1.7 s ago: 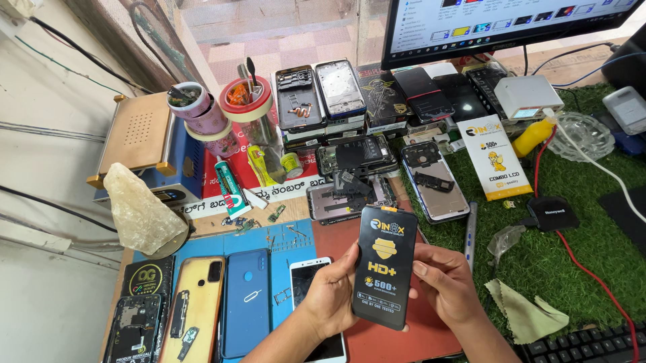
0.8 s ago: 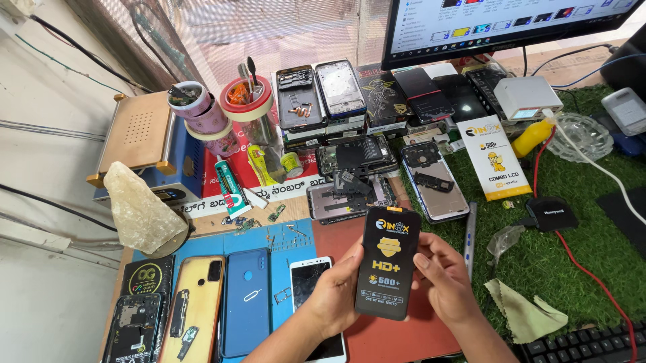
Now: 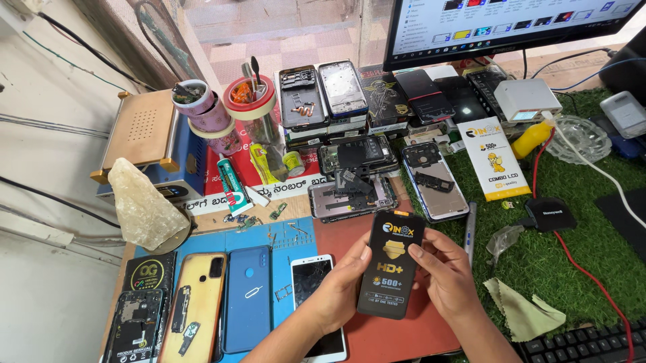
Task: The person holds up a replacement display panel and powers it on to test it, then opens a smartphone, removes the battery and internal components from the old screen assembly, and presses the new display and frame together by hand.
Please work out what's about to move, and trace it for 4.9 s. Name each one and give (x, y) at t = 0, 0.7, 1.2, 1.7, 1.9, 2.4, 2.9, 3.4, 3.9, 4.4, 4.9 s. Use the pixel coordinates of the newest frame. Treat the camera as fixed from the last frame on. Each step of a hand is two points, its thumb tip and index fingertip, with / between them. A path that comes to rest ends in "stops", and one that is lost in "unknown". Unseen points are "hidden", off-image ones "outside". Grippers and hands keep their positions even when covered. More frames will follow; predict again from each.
opened smartphone with black replacement display: (391, 264) (374, 287) (372, 288) (372, 287) (373, 285) (363, 282) (344, 286) (346, 285) (361, 285) (368, 275) (374, 271)
left hand: (366, 249)/(391, 230) (379, 267)/(379, 238) (378, 267)/(380, 238) (378, 267)/(378, 235) (378, 266)/(377, 233) (363, 258)/(369, 229) (333, 251)/(360, 242) (337, 247)/(359, 241) (362, 254)/(368, 236) (371, 254)/(362, 231) (372, 257)/(366, 237)
right hand: (417, 250)/(411, 232) (410, 273)/(394, 247) (403, 284)/(391, 249) (402, 287)/(389, 247) (403, 286)/(388, 246) (382, 300)/(379, 259) (342, 314)/(366, 276) (351, 309)/(369, 272) (373, 301)/(386, 272) (375, 307)/(392, 278) (386, 297)/(388, 270)

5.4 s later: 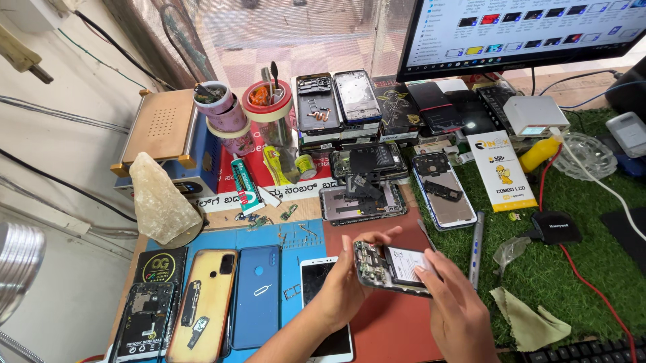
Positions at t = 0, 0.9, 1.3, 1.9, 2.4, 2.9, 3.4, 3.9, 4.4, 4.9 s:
opened smartphone with black replacement display: (398, 269) (402, 284) (400, 291) (398, 292) (401, 298) (401, 299) stops
left hand: (345, 235)/(386, 241) (368, 249)/(383, 231) (378, 258)/(369, 226) (392, 283)/(381, 234) (394, 284)/(381, 228) (394, 287)/(383, 228) (395, 286)/(383, 232) (396, 288)/(383, 231) (390, 285)/(384, 232) (396, 287)/(382, 231)
right hand: (433, 290)/(421, 266) (411, 321)/(426, 272) (393, 325)/(425, 281) (389, 323)/(414, 271) (399, 255)/(393, 246) (402, 255)/(399, 240) (397, 254)/(397, 238) (392, 255)/(394, 241) (391, 254)/(393, 239) (396, 253)/(394, 242)

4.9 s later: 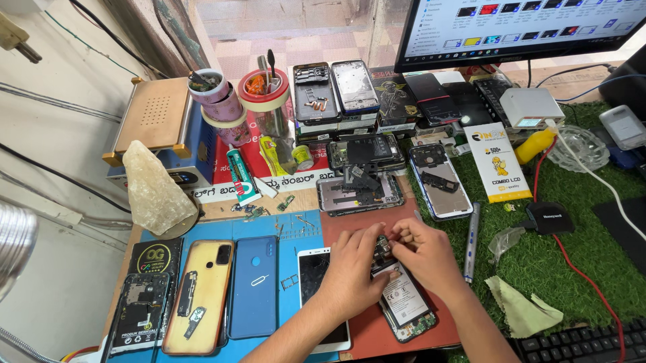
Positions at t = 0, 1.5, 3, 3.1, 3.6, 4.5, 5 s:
left hand: (393, 278)/(379, 223) (393, 277)/(380, 223) (359, 249)/(369, 232) (352, 245)/(363, 232) (356, 246)/(357, 232) (364, 256)/(369, 239) (364, 259)/(374, 248)
right hand: (392, 244)/(390, 233) (398, 246)/(395, 235) (531, 355)/(538, 352) (526, 349)/(532, 347) (576, 344)/(590, 337) (384, 259)/(382, 249) (389, 272)/(380, 261)

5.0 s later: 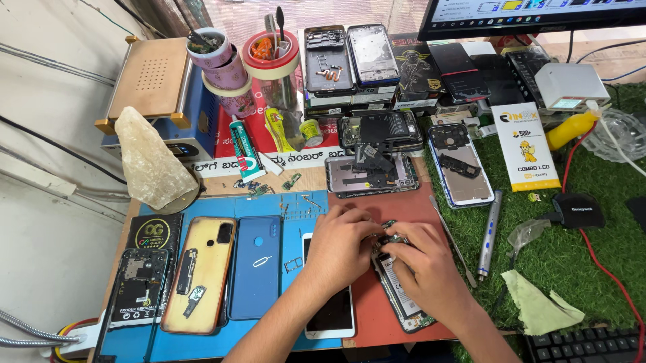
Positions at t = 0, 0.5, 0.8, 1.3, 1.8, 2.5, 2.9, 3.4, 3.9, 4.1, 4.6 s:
opened smartphone with black replacement display: (402, 279) (402, 278) (402, 278) (403, 278) (403, 275) (403, 274) (410, 256) (405, 247) (403, 248) (398, 244) (397, 241)
left hand: (370, 243)/(381, 233) (371, 242)/(381, 233) (370, 241)/(381, 233) (371, 241)/(381, 234) (370, 242)/(381, 234) (369, 243)/(376, 229) (363, 239)/(372, 223) (368, 249)/(377, 223) (371, 274)/(377, 213) (366, 272)/(371, 212) (370, 266)/(371, 214)
right hand: (396, 259)/(387, 247) (394, 267)/(385, 249) (387, 269)/(386, 248) (377, 281)/(386, 250) (386, 284)/(399, 253) (387, 301)/(402, 267) (417, 284)/(415, 253) (401, 267)/(397, 244) (418, 271)/(413, 235) (413, 265)/(408, 232) (383, 257)/(381, 246)

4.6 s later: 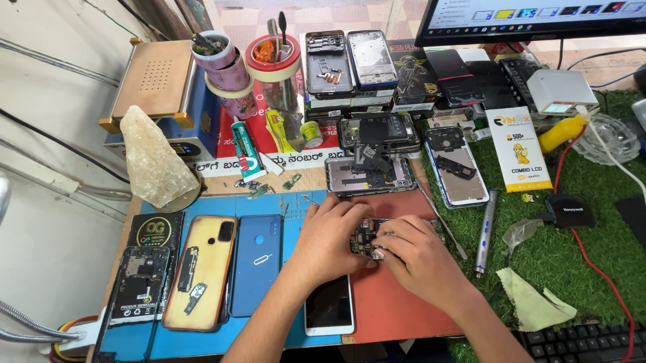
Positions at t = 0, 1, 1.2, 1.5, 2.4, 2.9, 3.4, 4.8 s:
left hand: (369, 265)/(370, 214) (369, 268)/(371, 213) (363, 251)/(367, 216) (357, 246)/(363, 214) (358, 236)/(361, 221) (347, 236)/(359, 217) (353, 239)/(355, 227) (358, 252)/(359, 239)

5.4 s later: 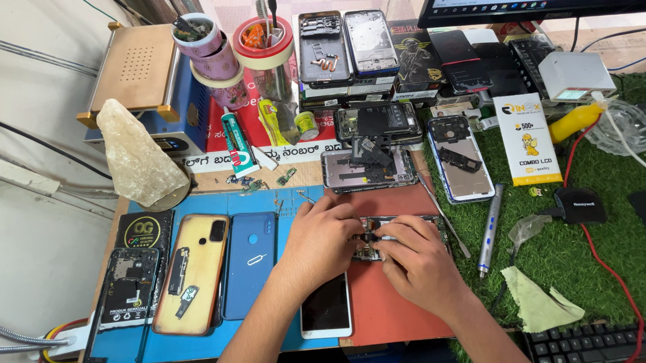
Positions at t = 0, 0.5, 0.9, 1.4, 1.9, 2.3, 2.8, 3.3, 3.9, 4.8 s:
right hand: (387, 258)/(379, 246) (385, 267)/(377, 246) (379, 278)/(375, 249) (380, 273)/(373, 246) (387, 257)/(377, 243) (387, 259)/(379, 244) (382, 251)/(382, 242) stops

